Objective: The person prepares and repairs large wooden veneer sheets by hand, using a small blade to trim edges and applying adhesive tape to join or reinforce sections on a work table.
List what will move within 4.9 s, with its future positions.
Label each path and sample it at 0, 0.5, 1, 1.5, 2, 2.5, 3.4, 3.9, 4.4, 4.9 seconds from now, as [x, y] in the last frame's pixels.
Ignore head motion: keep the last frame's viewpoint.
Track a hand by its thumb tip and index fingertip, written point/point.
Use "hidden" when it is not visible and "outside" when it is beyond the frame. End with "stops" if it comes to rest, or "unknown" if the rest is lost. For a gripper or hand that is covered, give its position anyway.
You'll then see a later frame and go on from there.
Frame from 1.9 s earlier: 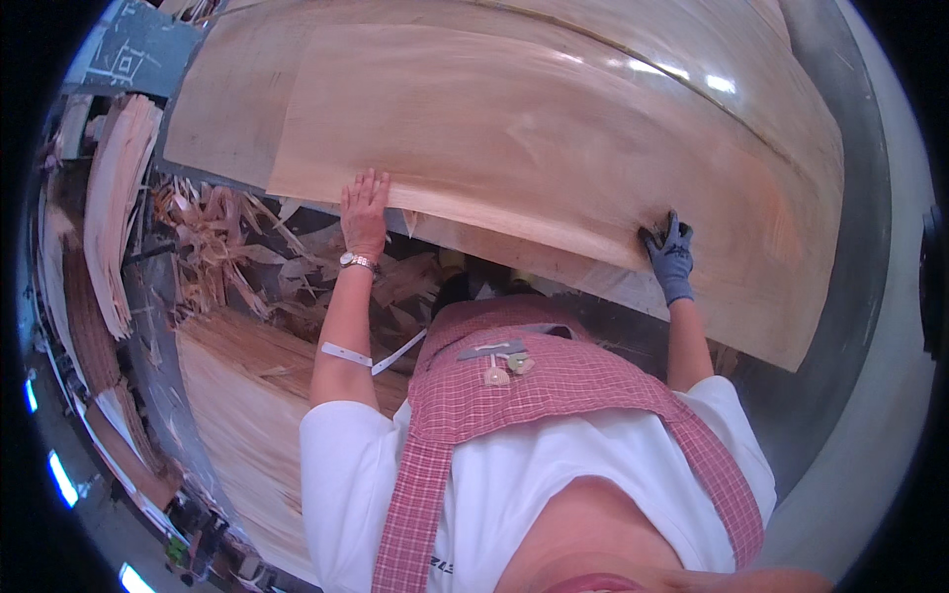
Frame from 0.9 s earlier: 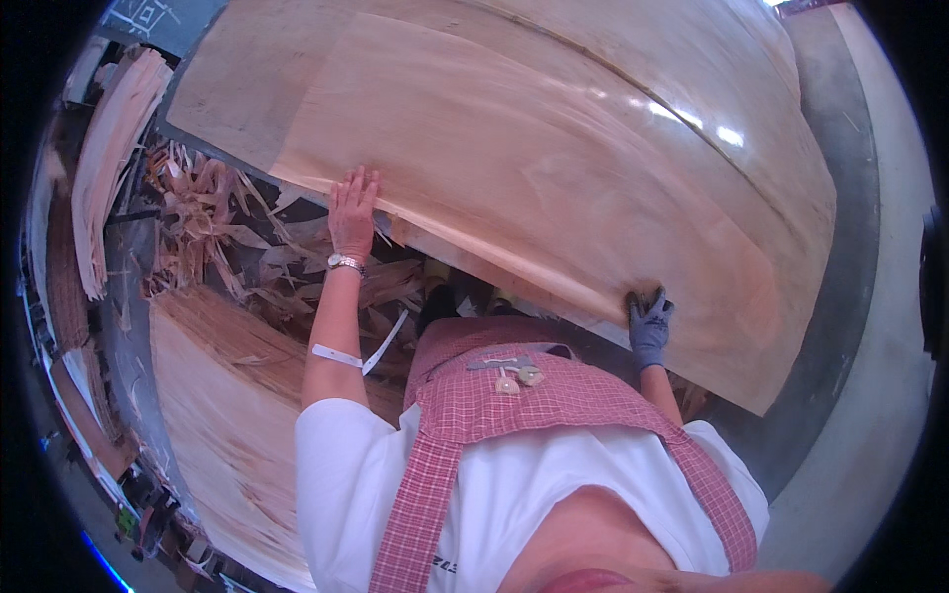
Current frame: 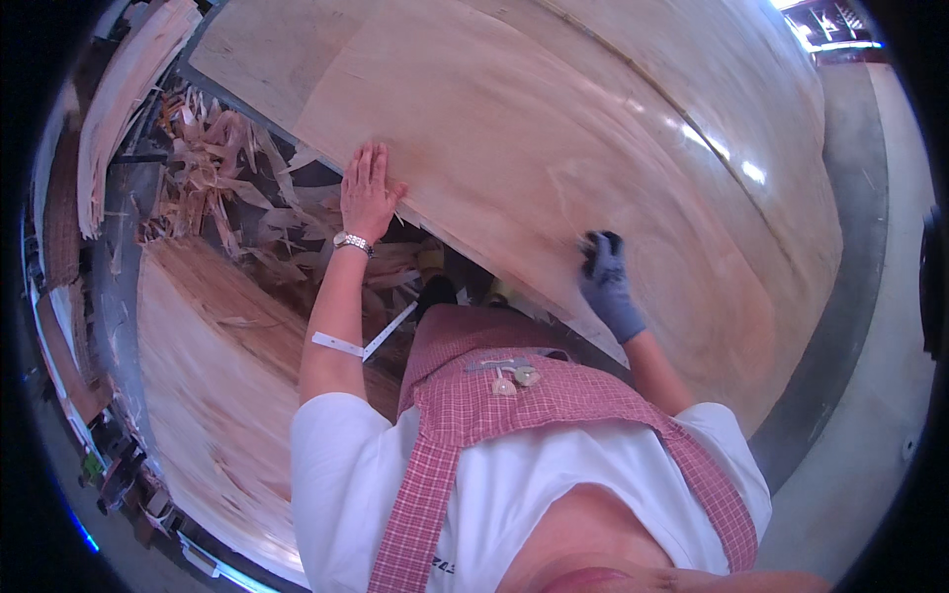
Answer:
small blade: [590, 243] [446, 218] [490, 218] [650, 188] [312, 128] [351, 106] [515, 62] [632, 162] [668, 227] [672, 212]
long white tape strip: [363, 353] [343, 351] [391, 358] [404, 353] [356, 355] [312, 304] [371, 239] [407, 235] [401, 218] [404, 216]
left hand: [406, 184]/[383, 144] [421, 192]/[390, 141] [471, 202]/[459, 141] [474, 205]/[459, 145] [421, 177]/[396, 150] [356, 131]/[312, 88] [465, 110]/[463, 46] [509, 132]/[541, 74] [503, 125]/[531, 65] [501, 123]/[531, 66]
right hand: [580, 257]/[591, 229] [456, 225]/[459, 215] [515, 226]/[511, 217] [654, 195]/[653, 187] [324, 129]/[323, 118] [359, 114]/[358, 109] [527, 66]/[528, 63] [642, 177]/[645, 171] [674, 235]/[676, 229] [681, 220]/[683, 217]

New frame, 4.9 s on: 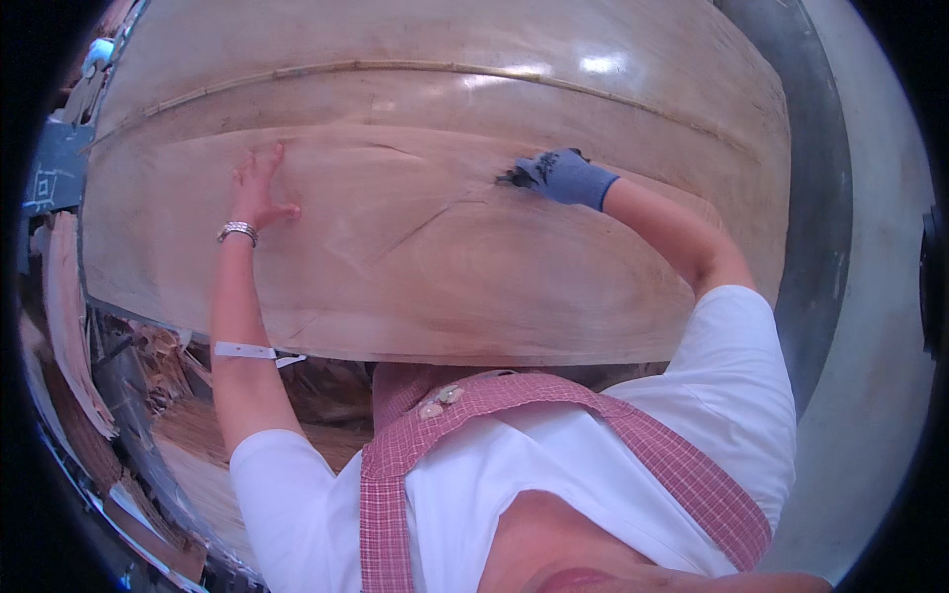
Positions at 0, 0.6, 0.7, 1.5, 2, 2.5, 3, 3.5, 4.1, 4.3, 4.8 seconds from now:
pinkish veneer patch sheet: [415, 245] [399, 244] [398, 249] [300, 219] stops
small blade: [509, 178] [569, 225] [581, 281] [360, 182] [375, 173] [380, 164] [319, 350] [343, 394] [293, 416] [301, 445] [319, 393]
long white tape strip: [259, 353] [245, 349] [243, 342] [256, 342] [280, 459] [275, 416] [282, 430] [289, 412] [256, 412] [258, 429] [277, 398]
long veneer offcut: hidden hidden hidden [220, 211] [203, 381] [301, 403] [301, 403] [301, 403] hidden hidden hidden
left hand: [291, 214]/[281, 145] [296, 207]/[255, 157] [302, 201]/[256, 149] [300, 186]/[256, 146] [231, 385]/[222, 376] [253, 302]/[234, 284] [259, 299]/[229, 268] [272, 292]/[241, 262] [261, 284]/[250, 269] [260, 291]/[247, 273] [249, 270]/[231, 245]
right hand: [523, 182]/[527, 173] [581, 233]/[582, 214] [591, 287]/[593, 268] [359, 190]/[374, 182] [374, 183]/[393, 181] [379, 174]/[395, 167] [330, 361]/[314, 326] [346, 390]/[326, 372] [274, 421]/[272, 421] [293, 448]/[292, 443] [329, 417]/[328, 403]

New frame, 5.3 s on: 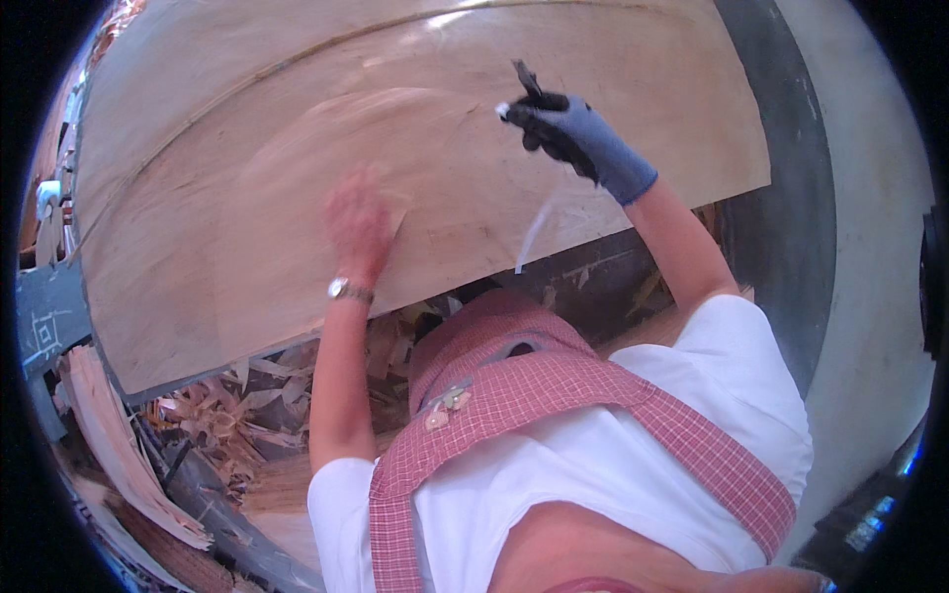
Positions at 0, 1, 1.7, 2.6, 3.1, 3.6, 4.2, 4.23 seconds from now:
small blade: [528, 83] [545, 86] [444, 182] [419, 302] [629, 217] [597, 89] [275, 138] [277, 137]
long white tape strip: [537, 225] [535, 189] [490, 245] [504, 254] [554, 237] [586, 184] [369, 125] [370, 123]
left hand: [380, 204]/[368, 170] [462, 134]/[467, 103] [413, 244]/[402, 210] [411, 304]/[400, 266] [408, 304]/[395, 271] [401, 303]/[381, 255] [278, 187]/[259, 154] [278, 188]/[261, 155]
right hand: [513, 109]/[511, 119] [528, 105]/[514, 104] [444, 204]/[436, 189] [442, 310]/[437, 298] [619, 206]/[611, 207] [574, 101]/[567, 92] [280, 152]/[295, 129] [282, 154]/[297, 135]

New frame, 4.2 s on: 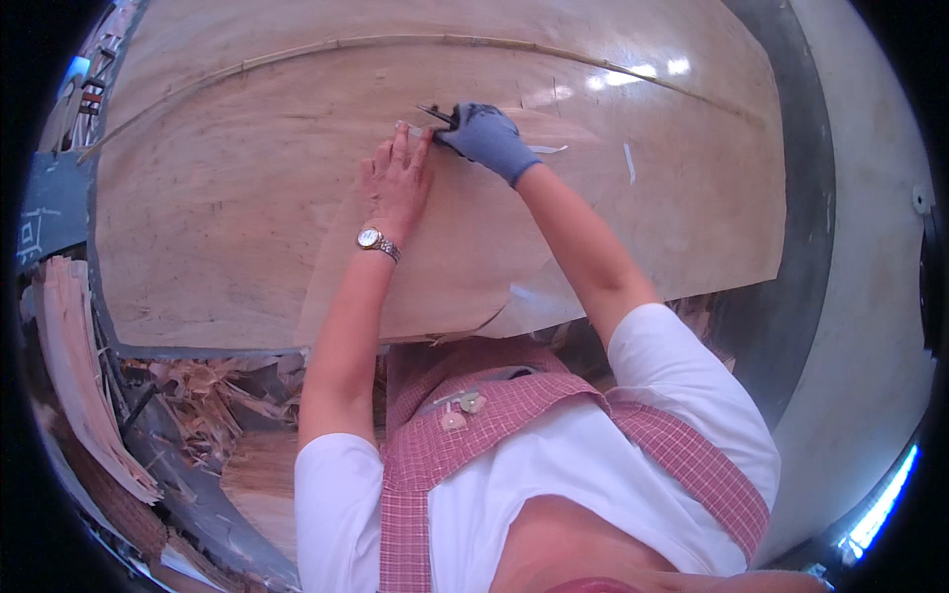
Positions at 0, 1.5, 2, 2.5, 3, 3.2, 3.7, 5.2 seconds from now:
small blade: [437, 114] [327, 266] [336, 198] [342, 205] [369, 197] [407, 143] [454, 259] [577, 145]
long white tape strip: [546, 150] [331, 279] [334, 219] [351, 225] [365, 219] [388, 161] [432, 209] [550, 134]
left hand: [425, 169]/[426, 128] [337, 309]/[307, 291] [339, 313]/[308, 292] [341, 244]/[324, 216] [347, 253]/[340, 223] [347, 253]/[339, 222] [420, 189]/[435, 194] [541, 106]/[543, 88]
right hand: [441, 135]/[458, 122] [356, 262]/[359, 251] [359, 207]/[365, 200] [355, 224]/[370, 208] [389, 202]/[398, 192] [414, 160]/[422, 154] [484, 246]/[462, 224] [559, 149]/[554, 157]

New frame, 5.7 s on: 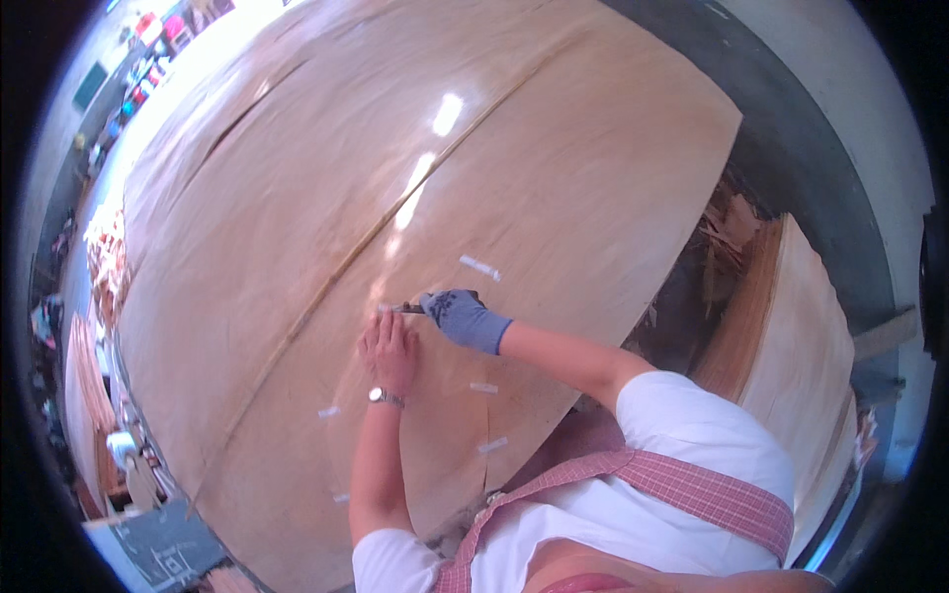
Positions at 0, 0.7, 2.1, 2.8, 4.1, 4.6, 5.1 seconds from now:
pinkish veneer patch sheet: [430, 393] [430, 393] [430, 393] [430, 393] [366, 422] [353, 394] [333, 372]
large tan veneer sheet: [482, 304] [482, 304] [482, 304] [482, 304] [374, 349] [376, 280] [384, 225]
small blade: [409, 308] [446, 373] [487, 432] [491, 385] [368, 499] [334, 496] [296, 507]
jagged veneer scraps: hidden hidden hidden hidden [390, 509] [378, 461] [483, 453]
left hand: [409, 333]/[399, 312] [419, 337]/[430, 338] [514, 471]/[482, 459] [505, 469]/[482, 454] [419, 488]/[379, 501] [368, 445]/[317, 464] [458, 453]/[431, 440]
right hand: [433, 306]/[434, 303] [466, 363]/[447, 347] [497, 453]/[503, 445] [509, 405]/[500, 378] [382, 505]/[380, 489] [357, 508]/[350, 487] [335, 520]/[318, 494]

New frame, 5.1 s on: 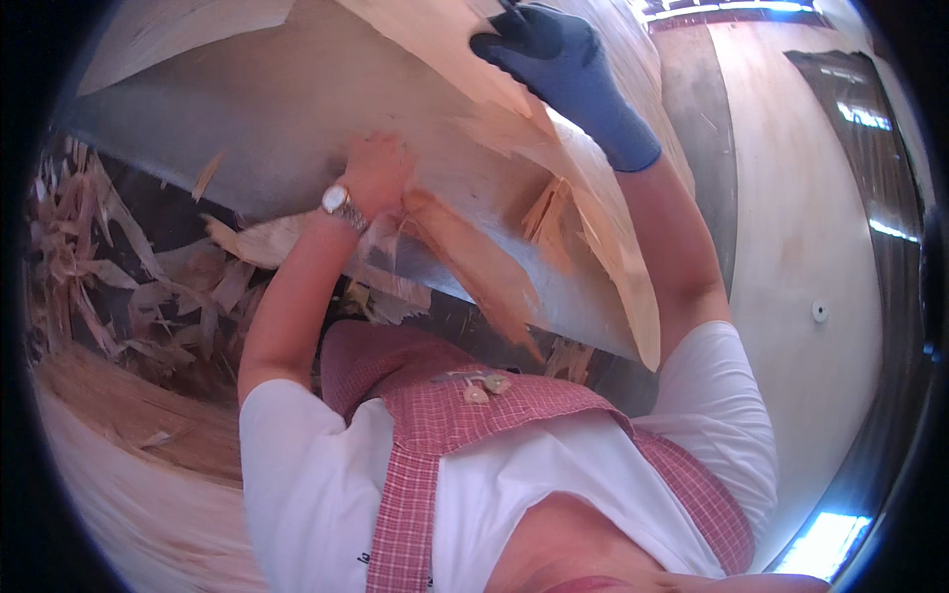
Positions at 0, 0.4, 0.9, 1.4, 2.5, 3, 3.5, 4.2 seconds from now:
pinkish veneer patch sheet: [482, 67] [393, 72] [404, 132] [404, 132] [404, 132] [404, 132] hidden hidden
large tan veneer sheet: [541, 104] [468, 124] [442, 176] stops
small blade: [509, 9] [415, 73] [468, 322] hidden hidden hidden hidden hidden
jagged veneer scraps: [423, 237] [437, 246] [398, 293] [390, 270] [419, 357] [564, 386] [613, 415] hidden
left hand: [413, 209]/[418, 176] [451, 183]/[468, 180] [358, 209]/[356, 219] [362, 141]/[359, 146] [394, 336]/[386, 336] [551, 340]/[544, 339] [640, 374]/[636, 369] [662, 323]/[664, 311]
right hand: [479, 50]/[500, 38] [419, 107]/[436, 88] [476, 331]/[470, 307] [446, 311]/[449, 284] [459, 365]/[457, 346] [594, 394]/[593, 381] [613, 411]/[614, 410] [612, 415]/[610, 415]

